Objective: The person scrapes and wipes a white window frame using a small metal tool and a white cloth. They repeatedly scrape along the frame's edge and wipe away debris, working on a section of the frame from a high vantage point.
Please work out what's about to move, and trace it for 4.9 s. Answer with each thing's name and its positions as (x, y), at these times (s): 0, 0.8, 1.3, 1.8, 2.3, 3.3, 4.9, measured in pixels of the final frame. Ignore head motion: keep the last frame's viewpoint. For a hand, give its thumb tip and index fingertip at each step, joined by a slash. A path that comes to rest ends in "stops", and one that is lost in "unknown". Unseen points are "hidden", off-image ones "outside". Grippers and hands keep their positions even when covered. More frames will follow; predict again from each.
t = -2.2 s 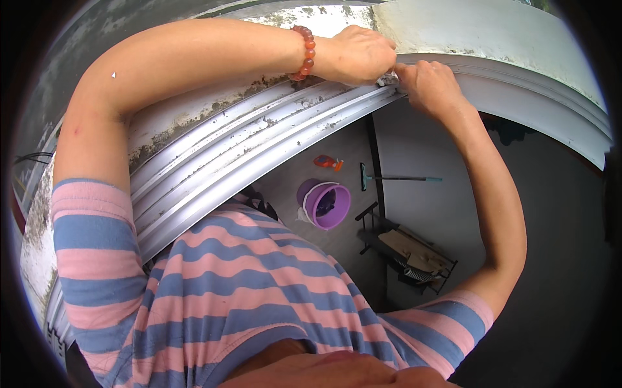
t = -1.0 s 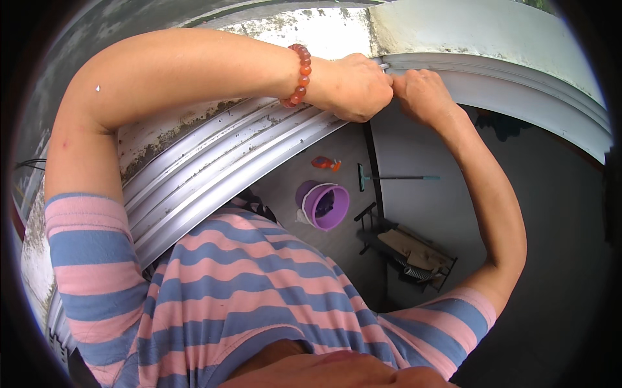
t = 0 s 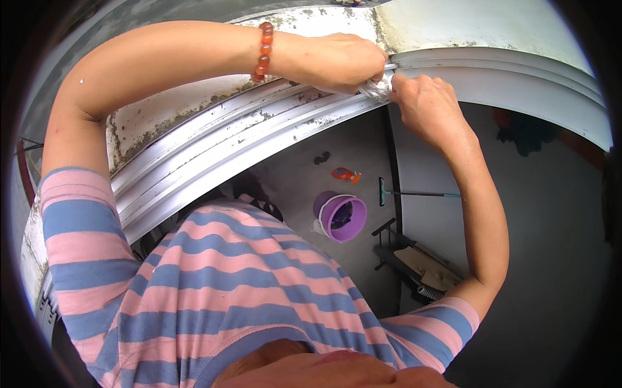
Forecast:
crumpled white cloth: (377, 88) (395, 76) (320, 107) (383, 58) (373, 61) (208, 65) (173, 172)
small metal tweezers: hidden (400, 93) (391, 144) (392, 66) (383, 58) (363, 77) (366, 129)
left hand: (349, 74)/(365, 79) (373, 76)/(367, 72) (290, 111)/(304, 106) (371, 58)/(377, 52) (356, 56)/(362, 55) (197, 57)/(206, 49) (153, 168)/(164, 166)
right hand: (401, 93)/(402, 93) (412, 104)/(414, 105) (400, 152)/(401, 149) (399, 79)/(403, 87) (386, 65)/(390, 67) (377, 87)/(373, 82) (372, 145)/(370, 130)

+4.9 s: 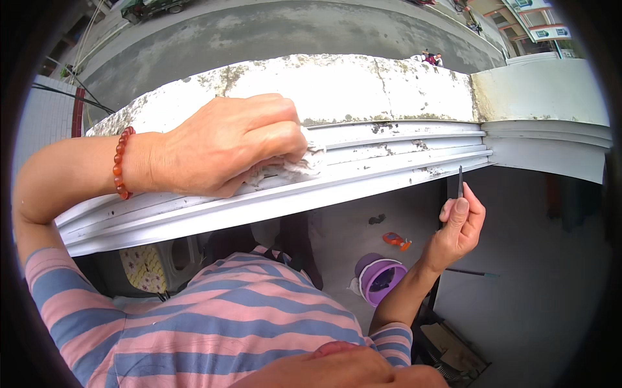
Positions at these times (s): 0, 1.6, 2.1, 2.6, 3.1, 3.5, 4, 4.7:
crumpled white cloth: (292, 165) (205, 166) (167, 151) (214, 128) (270, 152) (124, 275) (67, 270) (57, 272)
small metal tweezers: (460, 183) (289, 231) (297, 216) (309, 220) (295, 213) hidden hidden hidden
left hand: (265, 153)/(289, 153) (179, 152)/(197, 156) (144, 154)/(166, 138) (177, 136)/(209, 124) (231, 188)/(229, 172) (123, 280)/(116, 288) (70, 251)/(62, 258) (76, 247)/(71, 247)
right hand: (464, 199)/(462, 185) (296, 236)/(292, 231) (302, 220)/(298, 215) (311, 226)/(308, 221) (302, 221)/(299, 216) (285, 210)/(280, 207) (243, 247)/(244, 241) (223, 248)/(222, 243)

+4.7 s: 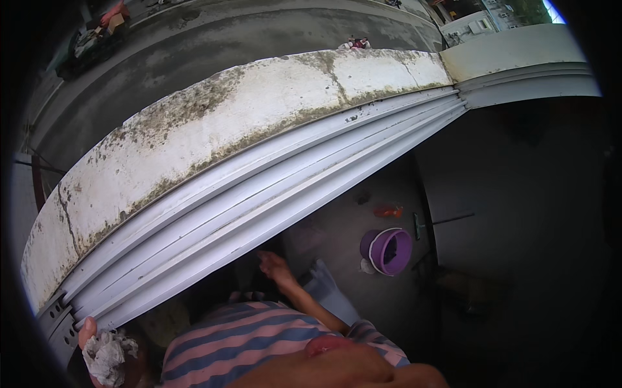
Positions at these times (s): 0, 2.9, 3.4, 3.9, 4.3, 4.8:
crumpled white cloth: (109, 355) (120, 225) (131, 231) (148, 239) outside (91, 360)
small metal tweezers: hidden (331, 225) (322, 234) (326, 230) (329, 208) (273, 246)
left hand: (126, 302)/(120, 304) (95, 232)/(86, 203) unknown
right hand: (262, 256)/(256, 253) (337, 225)/(328, 223) (328, 234)/(321, 233) (332, 227)/(324, 227) (334, 211)/(325, 210) (277, 248)/(272, 245)

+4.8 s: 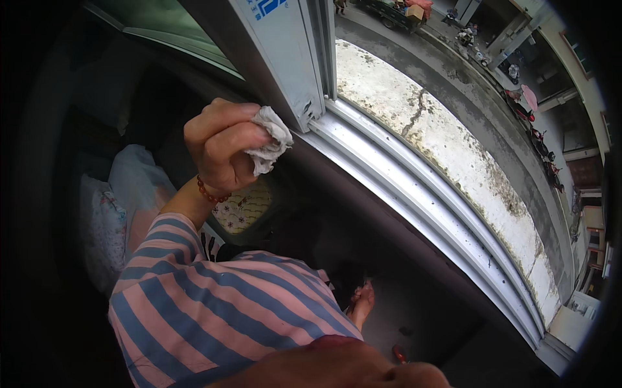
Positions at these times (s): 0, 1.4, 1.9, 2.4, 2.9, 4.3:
crumpled white cloth: (269, 139) (517, 279) (525, 304) (531, 321) (532, 326) (535, 335)
small metal tweezers: (365, 279) (441, 326) (419, 336) (502, 367) (533, 330) hidden
left hand: (262, 130)/(262, 125) (518, 261)/(532, 274) (525, 297)/(531, 300) (534, 313)/(542, 321) (531, 318)/(536, 319) (535, 330)/(538, 328)
right hand: (366, 284)/(364, 278) (441, 333)/(439, 325) (420, 342)/(418, 334) (497, 372)/(501, 366) (531, 335)/(531, 340) (539, 336)/(538, 339)

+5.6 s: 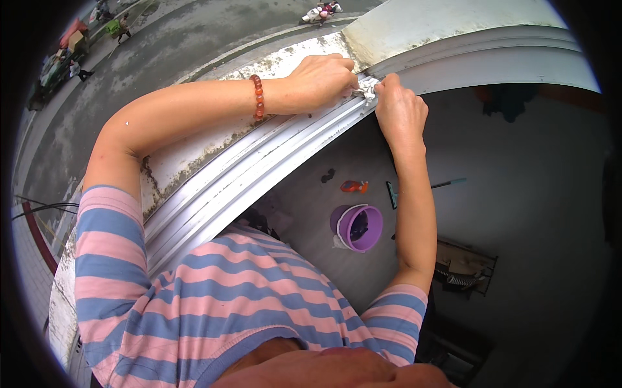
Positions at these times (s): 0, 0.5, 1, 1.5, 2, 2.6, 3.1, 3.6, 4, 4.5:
crumpled white cloth: (366, 88) (363, 87) (367, 90) (368, 88) (357, 98) (380, 50) (360, 78) (362, 78) (353, 13) (365, 75)
small metal tweezers: hidden hidden hidden hidden hidden (399, 54) (386, 41) (372, 30) (361, 21) hidden
left hand: (344, 91)/(353, 88) (336, 95)/(344, 96) (340, 94)/(351, 87) (347, 92)/(352, 88) (340, 94)/(352, 89) (354, 44)/(367, 35) (351, 75)/(358, 68) (350, 78)/(353, 70) (341, 17)/(341, 12) (344, 71)/(365, 67)
right hand: (379, 86)/(388, 92) (368, 87)/(378, 90) (379, 90)/(390, 94) (379, 90)/(387, 94) (362, 96)/(368, 104) (399, 54)/(401, 61) (373, 71)/(377, 75) (369, 76)/(376, 79) (372, 24)/(371, 34) (381, 76)/(385, 79)

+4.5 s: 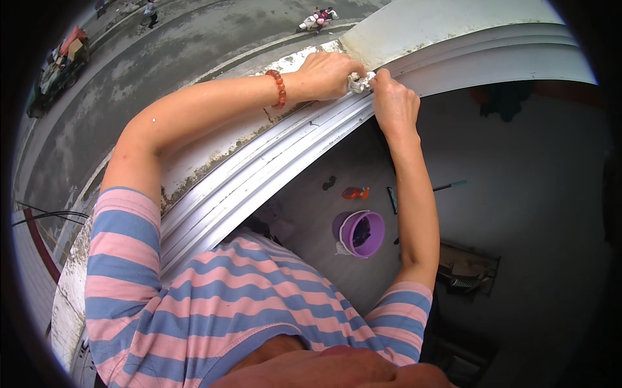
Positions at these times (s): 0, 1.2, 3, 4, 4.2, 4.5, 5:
crumpled white cloth: (361, 82) (360, 85) (344, 92) (323, 108) (305, 118) (288, 54) (356, 100)
left hand: (340, 79)/(360, 75) (349, 83)/(349, 80) (311, 97)/(318, 96) (310, 103)/(313, 96) (292, 110)/(295, 103) (285, 48)/(290, 40) (325, 117)/(336, 113)
right hand: (376, 83)/(381, 85) (364, 83)/(371, 83) (358, 86)/(363, 85) (336, 99)/(338, 97) (311, 108)/(316, 106) (310, 58)/(313, 63) (381, 94)/(382, 94)

